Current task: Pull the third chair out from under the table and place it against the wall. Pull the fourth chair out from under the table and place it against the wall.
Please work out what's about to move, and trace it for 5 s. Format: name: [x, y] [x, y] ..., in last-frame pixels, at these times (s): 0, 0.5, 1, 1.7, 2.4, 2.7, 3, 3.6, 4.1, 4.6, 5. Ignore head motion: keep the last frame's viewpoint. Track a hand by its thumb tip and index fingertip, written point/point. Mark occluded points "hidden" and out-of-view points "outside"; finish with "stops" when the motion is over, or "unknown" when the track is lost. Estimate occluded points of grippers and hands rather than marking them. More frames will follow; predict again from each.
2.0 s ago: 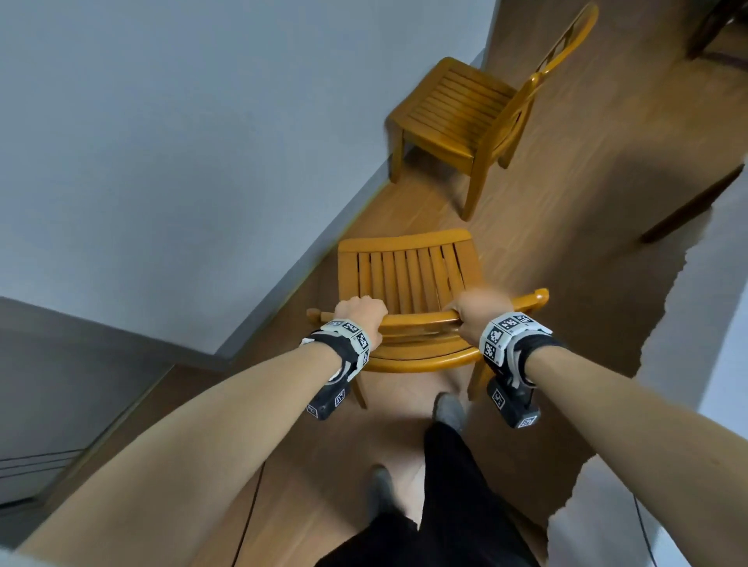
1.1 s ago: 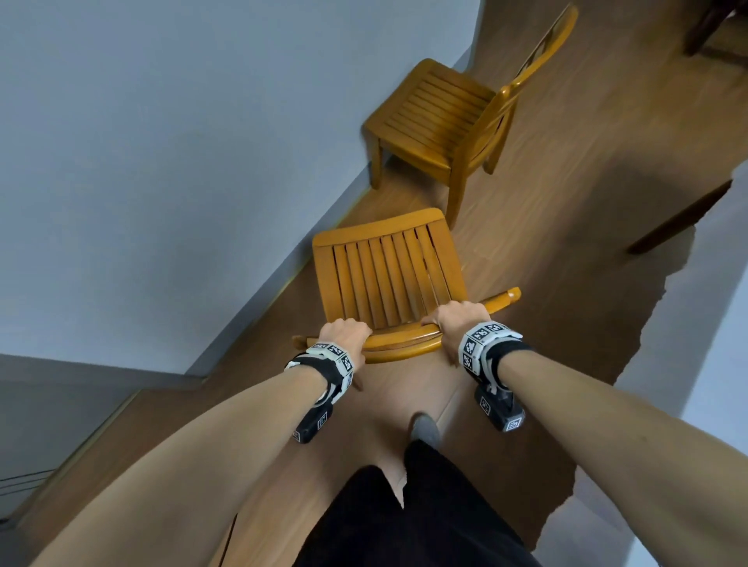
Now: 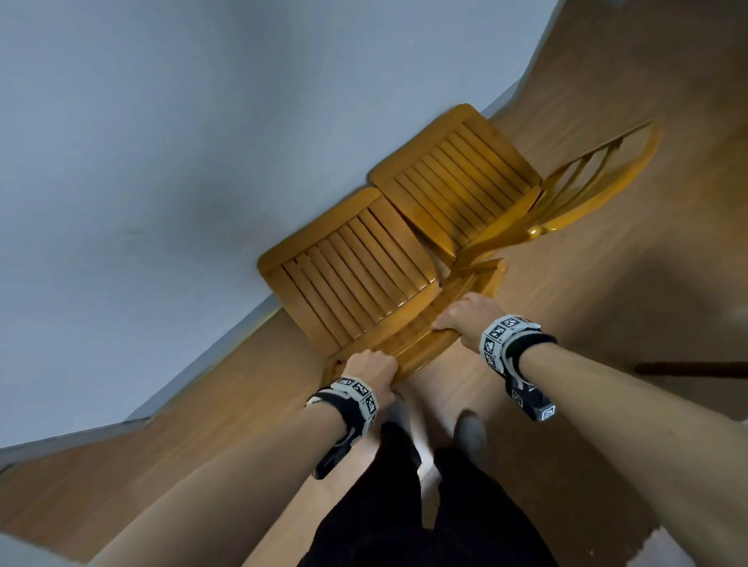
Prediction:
wooden slatted chair: [365, 286] [409, 278] [440, 305] [414, 460] hidden hidden hidden hidden hidden hidden hidden
left hand: [386, 385]/[383, 374] [420, 377]/[414, 365] [424, 416]/[419, 392] outside outside outside outside unknown
right hand: [456, 335]/[427, 323] [481, 321]/[453, 317] [467, 355]/[446, 343] outside outside outside outside unknown

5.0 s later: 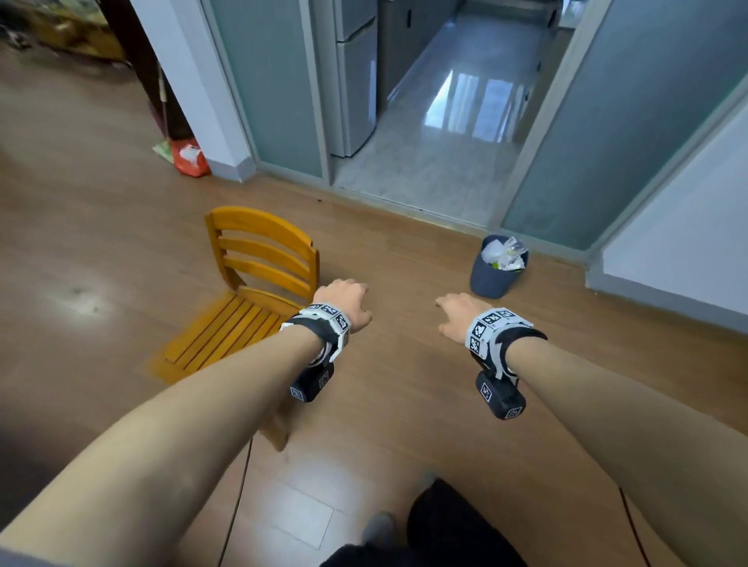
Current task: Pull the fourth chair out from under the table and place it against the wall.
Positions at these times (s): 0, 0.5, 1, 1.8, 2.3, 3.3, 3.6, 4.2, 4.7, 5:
wooden slatted chair: [248, 306] [248, 306] [248, 306] [248, 306] [253, 309] [203, 339] [219, 365] [286, 434] outside outside
left hand: [369, 311]/[363, 288] [335, 189]/[323, 178] [272, 162]/[260, 161] [256, 192]/[244, 206] [294, 230]/[288, 244] [208, 257]/[212, 265] [217, 276]/[222, 281] [275, 331]/[279, 338] [352, 520]/[354, 534] outside
right hand: [444, 326]/[442, 310] [387, 194]/[381, 187] [316, 163]/[305, 162] [237, 169]/[228, 182] [250, 213]/[247, 225] [157, 248]/[163, 260] [151, 281]/[164, 293] [200, 380]/[212, 381] outside outside

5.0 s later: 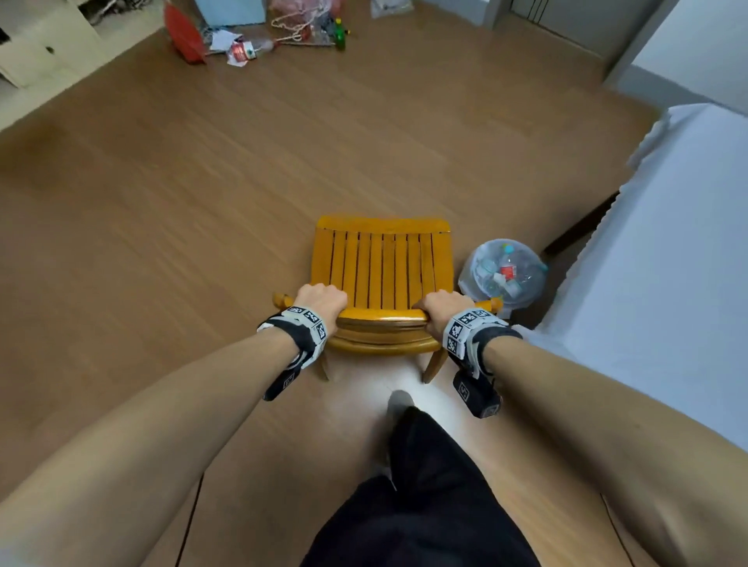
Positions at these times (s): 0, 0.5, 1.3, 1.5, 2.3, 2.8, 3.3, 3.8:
wooden slatted chair: [382, 292] [406, 194] [495, 124] [523, 116] [630, 81] [686, 77] [742, 69] outside
left hand: [331, 322]/[336, 313] [359, 126]/[367, 124] [472, 20]/[477, 26] [510, 13]/[514, 16] outside outside outside outside
right hand: [426, 324]/[415, 323] [436, 155]/[436, 156] [523, 62]/[517, 66] [558, 54]/[550, 59] [690, 9]/[681, 15] outside outside outside

